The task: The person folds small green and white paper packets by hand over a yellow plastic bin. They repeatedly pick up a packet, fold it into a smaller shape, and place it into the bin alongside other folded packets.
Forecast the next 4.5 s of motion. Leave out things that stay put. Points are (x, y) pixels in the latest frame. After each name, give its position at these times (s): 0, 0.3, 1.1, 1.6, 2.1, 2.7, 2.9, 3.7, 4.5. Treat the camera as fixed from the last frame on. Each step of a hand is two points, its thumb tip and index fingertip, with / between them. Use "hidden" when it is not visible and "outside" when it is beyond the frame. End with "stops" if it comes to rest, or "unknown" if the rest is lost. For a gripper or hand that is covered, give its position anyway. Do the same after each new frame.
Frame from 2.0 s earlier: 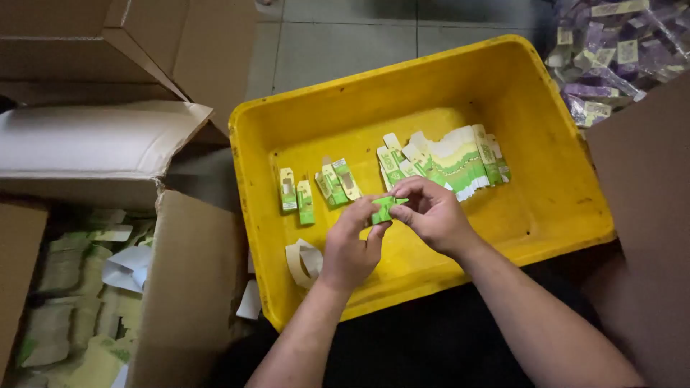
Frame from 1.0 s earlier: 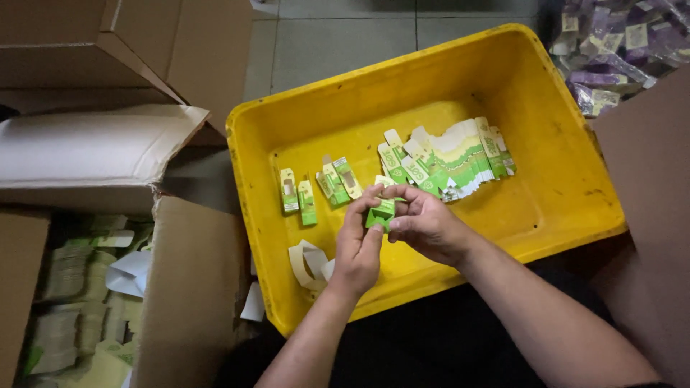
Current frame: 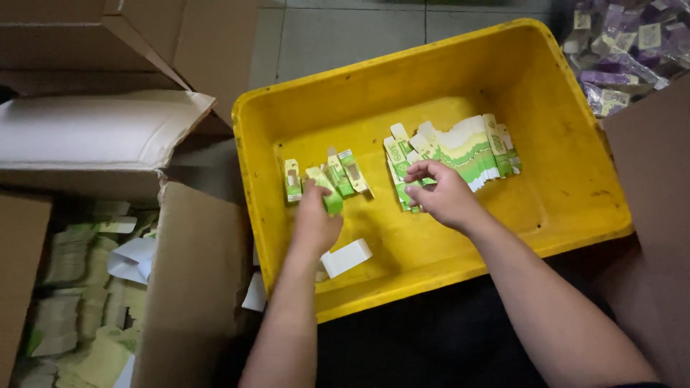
green and cream paper packet: (325, 189) (341, 206) (335, 203) (341, 205) stops
green and cream paper packet: hidden hidden (449, 128) (399, 186) (385, 212) (394, 217) (396, 219) (390, 210) (390, 210)
left hand: (342, 221)/(329, 196) (349, 232)/(339, 209) (355, 228)/(342, 203) (401, 224)/(388, 175) (407, 221)/(378, 188) (403, 236)/(384, 198) (407, 241)/(388, 201) (404, 228)/(390, 195) (401, 223)/(392, 203)
right hand: (410, 190)/(407, 173) (400, 179)/(415, 166) (448, 157)/(465, 126) (409, 194)/(411, 186) (402, 204)/(398, 183) (403, 205)/(394, 199) (407, 209)/(401, 204) (399, 207)/(395, 195) (400, 205)/(393, 196)

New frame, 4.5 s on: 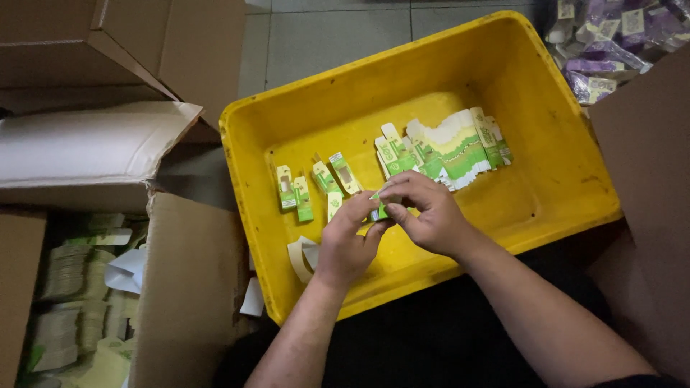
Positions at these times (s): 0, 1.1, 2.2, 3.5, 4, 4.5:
green and cream paper packet: (379, 208) (388, 213) (391, 207) (392, 200) (325, 185) (309, 188)
left hand: (392, 221)/(380, 201) (401, 224)/(388, 212) (396, 221)/(391, 192) (384, 230)/(380, 197) (336, 213)/(325, 205) (340, 226)/(317, 203)
right hand: (388, 203)/(381, 195) (394, 205)/(393, 202) (392, 211)/(388, 189) (399, 231)/(389, 191) (387, 213)/(372, 188) (379, 189)/(403, 170)

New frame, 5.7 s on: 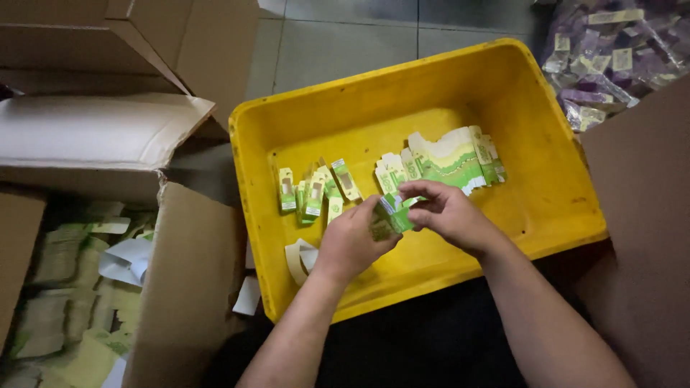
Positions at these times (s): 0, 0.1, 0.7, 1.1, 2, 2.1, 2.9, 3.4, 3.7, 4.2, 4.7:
green and cream paper packet: (394, 214) (390, 215) (385, 208) (381, 207) (380, 206) (381, 210) (382, 210) (390, 211) (386, 211) (396, 214) (387, 212)
left hand: (398, 240)/(377, 198) (399, 239)/(376, 198) (386, 219)/(376, 188) (382, 216)/(370, 187) (387, 218)/(374, 193) (390, 221)/(377, 198) (394, 223)/(380, 194) (392, 227)/(387, 205) (390, 228)/(389, 209) (398, 230)/(395, 213) (387, 225)/(373, 203)
right hand: (409, 216)/(401, 188) (405, 223)/(398, 192) (397, 213)/(400, 201) (391, 212)/(395, 210) (388, 212)/(385, 203) (391, 202)/(388, 201) (385, 201)/(389, 199) (393, 202)/(407, 196) (393, 205)/(385, 195) (396, 215)/(395, 202) (399, 209)/(388, 203)

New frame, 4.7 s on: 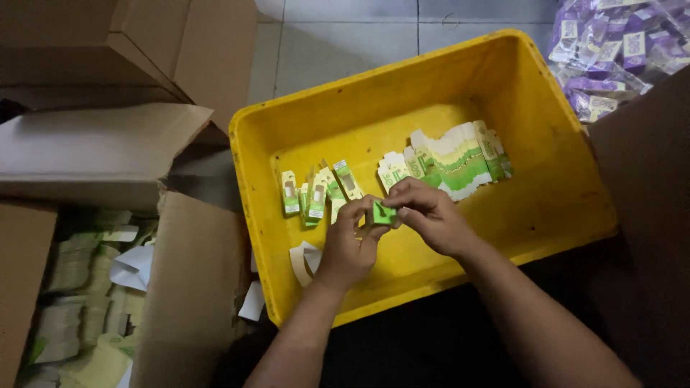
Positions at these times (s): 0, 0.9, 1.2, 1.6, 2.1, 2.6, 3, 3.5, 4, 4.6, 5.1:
green and cream paper packet: (382, 213) (371, 192) (379, 197) (391, 204) (378, 207) (302, 181) (279, 189) (286, 191) stops
green and cream paper packet: hidden hidden hidden hidden hidden hidden (392, 172) (398, 196) (401, 231) (385, 214) (384, 214)
left hand: (384, 226)/(369, 204) (377, 213)/(373, 191) (376, 227)/(374, 185) (389, 234)/(389, 200) (379, 218)/(373, 207) (312, 212)/(306, 200) (327, 209)/(314, 196) (373, 230)/(364, 185) (392, 246)/(397, 219) (394, 234)/(381, 202) (390, 234)/(370, 202)
right hand: (397, 210)/(385, 203) (394, 206)/(403, 198) (388, 236)/(392, 210) (397, 237)/(392, 201) (383, 219)/(378, 196) (400, 195)/(401, 180) (382, 201)/(403, 190) (390, 213)/(407, 194) (397, 228)/(394, 206) (390, 213)/(390, 199) (392, 217)/(389, 209)

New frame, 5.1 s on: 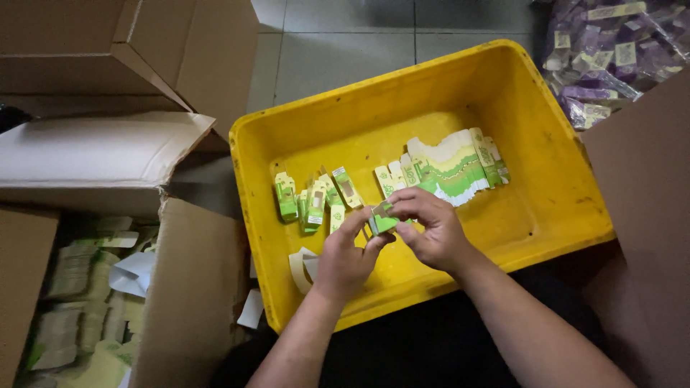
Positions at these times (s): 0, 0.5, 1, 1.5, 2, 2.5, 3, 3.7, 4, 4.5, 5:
green and cream paper packet: (383, 219) (385, 225) (383, 226) (380, 217) (380, 203) (383, 214) (384, 214) (382, 219) (387, 222) (339, 198) (296, 215)
left hand: (389, 239)/(369, 207) (396, 238)/(393, 225) (383, 237)/(370, 220) (390, 235)/(374, 211) (377, 235)/(376, 197) (385, 245)/(383, 210) (387, 242)/(384, 211) (388, 252)/(380, 217) (393, 254)/(385, 219) (362, 234)/(349, 212) (312, 253)/(324, 238)
right hand: (391, 222)/(387, 214) (392, 221)/(393, 217) (390, 222)/(392, 224) (397, 215)/(391, 206) (385, 242)/(397, 214) (393, 248)/(387, 207) (395, 245)/(387, 207) (397, 239)/(384, 208) (402, 242)/(386, 210) (388, 229)/(390, 195) (386, 204)/(402, 195)

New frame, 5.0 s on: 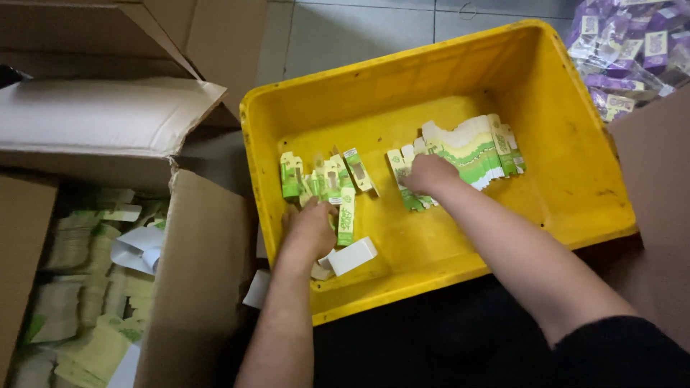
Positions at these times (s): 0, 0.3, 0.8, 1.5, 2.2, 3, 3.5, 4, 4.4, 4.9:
green and cream paper packet: (308, 193) (306, 188) (320, 208) stops
green and cream paper packet: (402, 176) (407, 160) (425, 237) (405, 198) (401, 202) (399, 200) (397, 199) (395, 201) (387, 194) (389, 191)
left hand: (323, 233)/(335, 218) (332, 217)/(334, 204) (421, 260)/(418, 196) (412, 222)/(396, 189) (404, 220)/(391, 179) (412, 213)/(414, 198) (402, 211)/(401, 206) (402, 209)/(394, 194) (402, 206)/(405, 193) (381, 209)/(389, 195)
right hand: (400, 186)/(416, 178) (404, 185)/(410, 188) (418, 213)/(416, 208) (421, 199)/(410, 172) (411, 207)/(409, 200) (407, 195)/(415, 190) (405, 203)/(411, 194) (404, 203)/(393, 202) (403, 206)/(404, 180) (391, 217)/(388, 183)

